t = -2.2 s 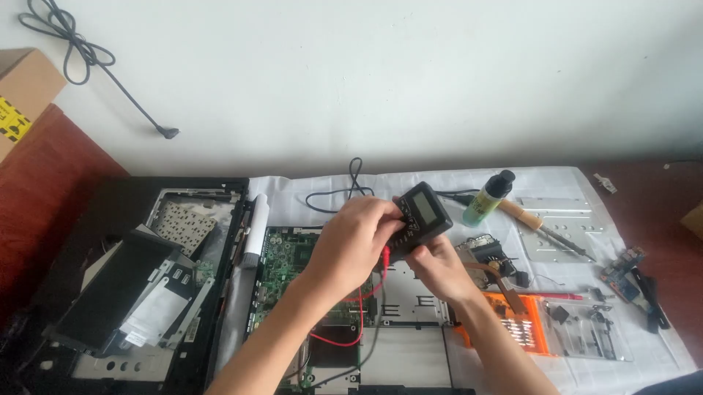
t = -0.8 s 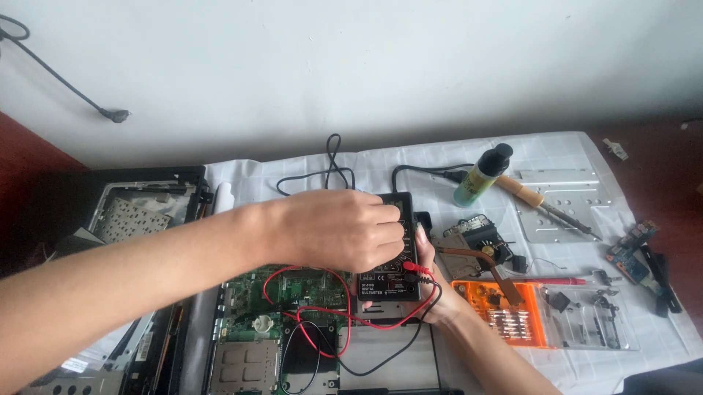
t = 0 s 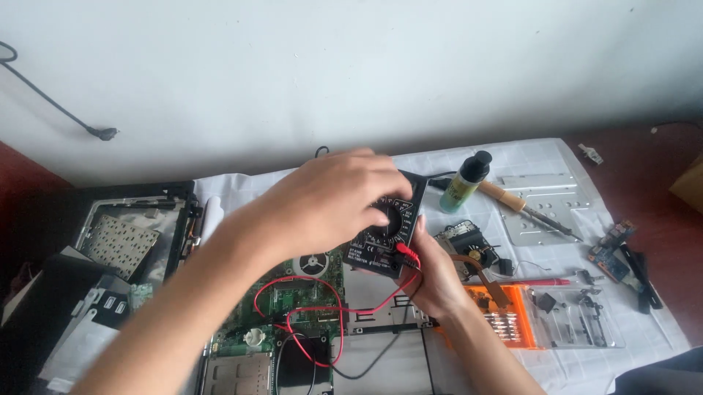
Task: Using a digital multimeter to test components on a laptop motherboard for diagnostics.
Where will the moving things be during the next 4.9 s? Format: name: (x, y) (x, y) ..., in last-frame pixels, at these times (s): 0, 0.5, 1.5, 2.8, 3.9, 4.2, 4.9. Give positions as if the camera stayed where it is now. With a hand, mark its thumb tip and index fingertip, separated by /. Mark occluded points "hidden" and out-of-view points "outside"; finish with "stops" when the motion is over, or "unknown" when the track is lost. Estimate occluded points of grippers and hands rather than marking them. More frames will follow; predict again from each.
black digital multimeter: (384, 225) (364, 282) (373, 276) stops
red test probe with lead: (314, 309) hidden hidden hidden (255, 295) (207, 297) (116, 264)
black test probe with lead: (258, 324) hidden hidden (283, 318) (379, 306) (370, 293) (308, 323)
left hand: (386, 225)/(405, 197) (366, 302)/(341, 245) (311, 307)/(308, 274) (280, 330)/(285, 304) (259, 302)/(267, 283) (216, 303)/(216, 273) (71, 336)/(83, 279)
right hand: (419, 217)/(379, 215) (383, 264)/(374, 279) (372, 330)/(373, 292) (309, 313)/(312, 308) (390, 304)/(378, 292) (385, 303)/(359, 282) (348, 329)/(329, 337)

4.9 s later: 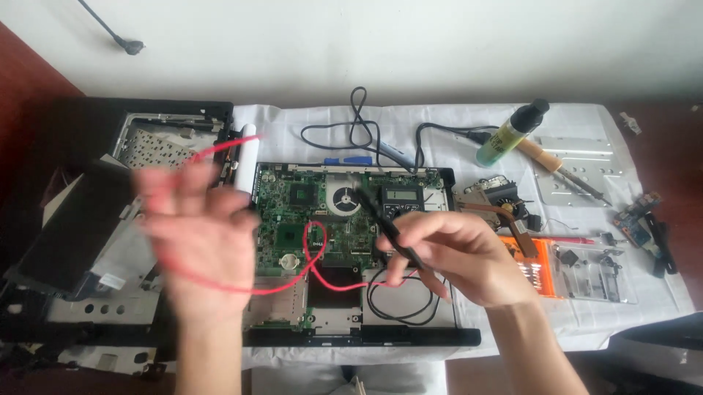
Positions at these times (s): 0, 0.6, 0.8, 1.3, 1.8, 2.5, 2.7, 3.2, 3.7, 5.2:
red test probe with lead: (203, 153) (175, 231) (119, 246) (166, 249) (327, 209) (350, 219) (355, 245) (337, 236) (316, 206) (345, 192)
black test probe with lead: (391, 229) (440, 190) (419, 199) (414, 199) (413, 179) (395, 212) (396, 212) (394, 216) (392, 219) (384, 232)
left hand: (153, 222)/(158, 171) (107, 269)/(151, 226) (74, 266)/(103, 227) (57, 271)/(82, 254) (322, 205)/(330, 204) (341, 229)/(354, 211) (347, 248)/(366, 240) (332, 243)/(342, 222) (309, 209)/(308, 202) (358, 195)/(355, 193)
right hand: (415, 246)/(402, 249) (441, 201)/(444, 190) (417, 208)/(416, 202) (407, 205)/(407, 201) (409, 190)/(406, 181) (403, 218)/(399, 211) (406, 216)/(401, 210) (398, 222)/(396, 216) (395, 226)/(395, 219) (383, 231)/(379, 220)

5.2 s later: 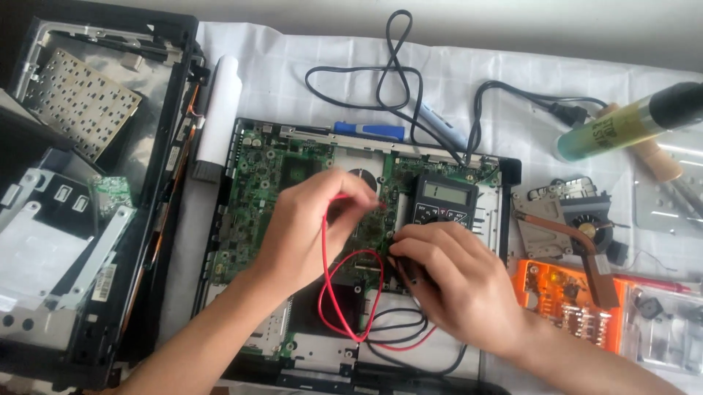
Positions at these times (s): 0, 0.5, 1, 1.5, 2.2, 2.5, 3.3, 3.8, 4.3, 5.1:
red test probe with lead: (354, 200) (367, 196) (363, 198) (361, 209) (364, 214) stops
black test probe with lead: (404, 267) (404, 262) (403, 266) (401, 265) (402, 266) (402, 265) (401, 265) (401, 266) (403, 263) (409, 238)
left hand: (373, 206)/(368, 206) (374, 202)/(352, 208) (374, 207)/(349, 215) (371, 213)/(344, 219) (367, 223)/(348, 223) (364, 228)/(350, 225) (370, 220)/(349, 226) (368, 222)/(353, 227) stops
right hand: (403, 264)/(400, 249) (412, 270)/(398, 246) (412, 271)/(396, 247) (412, 270)/(396, 247) (412, 269)/(395, 247) (413, 269)/(396, 247) (412, 272)/(396, 247) (410, 270)/(395, 246) (411, 268)/(396, 243) (408, 246)/(399, 229)

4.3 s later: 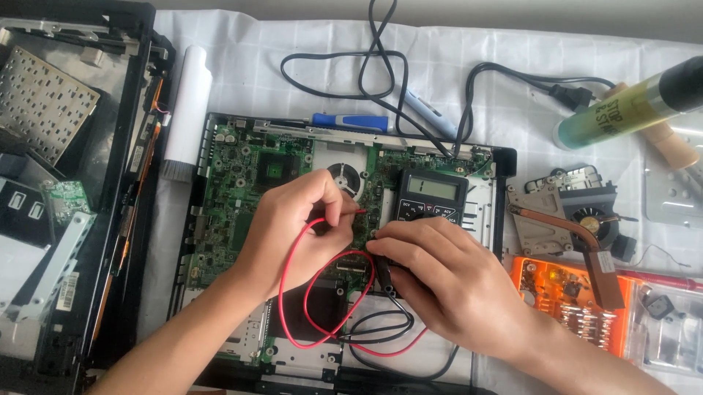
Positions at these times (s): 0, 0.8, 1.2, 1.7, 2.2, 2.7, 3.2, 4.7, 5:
red test probe with lead: (344, 215) (344, 214) (342, 215) (342, 213) (338, 209) (339, 211) (337, 205) (253, 232) (259, 234)
black test probe with lead: (381, 264) (389, 238) (390, 244) (398, 248) stops
left hand: (344, 225)/(329, 223) (343, 222)/(327, 221) (342, 224)/(327, 222) (343, 222)/(326, 220) (342, 217)/(323, 216) (341, 222)/(324, 218) (347, 212)/(320, 212) (260, 236)/(228, 265) (264, 237)/(235, 265)
right hand: (391, 270)/(374, 244) (388, 246)/(378, 228) (388, 251)/(378, 232) (389, 251)/(381, 234) (390, 253)/(386, 233) (392, 251)/(386, 233) (393, 251)/(386, 234) (389, 257)/(380, 234) (389, 256)/(381, 233)

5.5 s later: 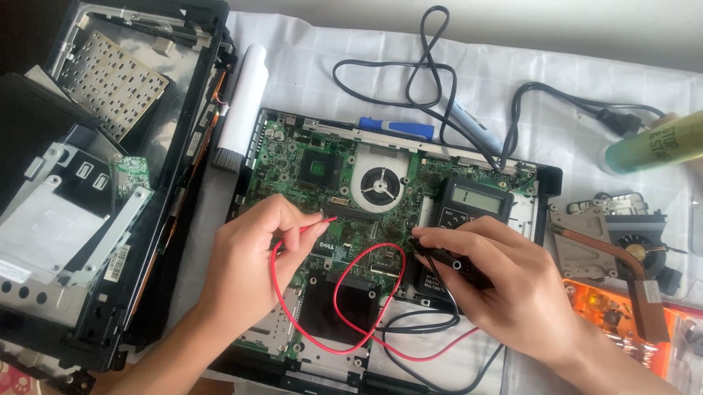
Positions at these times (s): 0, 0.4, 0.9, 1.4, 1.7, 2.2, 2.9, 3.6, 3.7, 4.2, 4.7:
red test probe with lead: (313, 225) (314, 227) (319, 227) (320, 226) (323, 224) stops
black test probe with lead: (443, 256) (443, 256) (441, 256) (442, 257) (436, 261) (428, 262) stops
left hand: (319, 229)/(285, 253) (323, 235)/(288, 256) (321, 232)/(293, 266) (321, 231)/(295, 266) stops

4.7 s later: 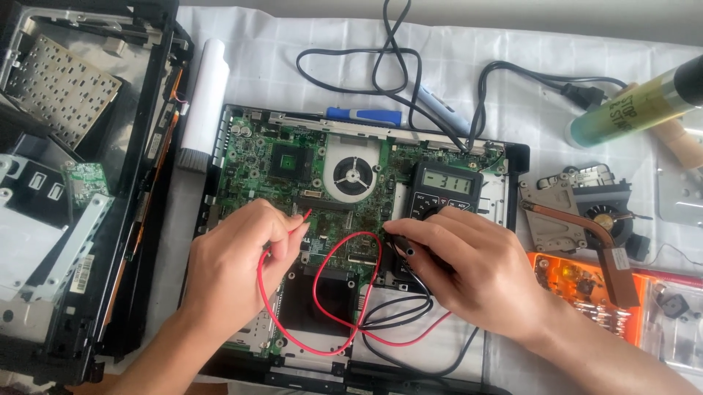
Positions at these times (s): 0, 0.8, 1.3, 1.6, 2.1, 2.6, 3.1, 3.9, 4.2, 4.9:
red test probe with lead: (298, 222) (297, 222) (299, 221) (299, 221) (298, 222) (298, 222) (243, 232) (249, 231) (254, 228) (254, 227)
left hand: (301, 225)/(270, 260) (301, 225)/(270, 260) (301, 225)/(270, 260) (300, 225)/(269, 260) (300, 225)/(269, 260) (300, 228)/(267, 262) (248, 238)/(215, 277) (255, 235)/(226, 272) (256, 234)/(225, 271) (255, 239)/(229, 278)

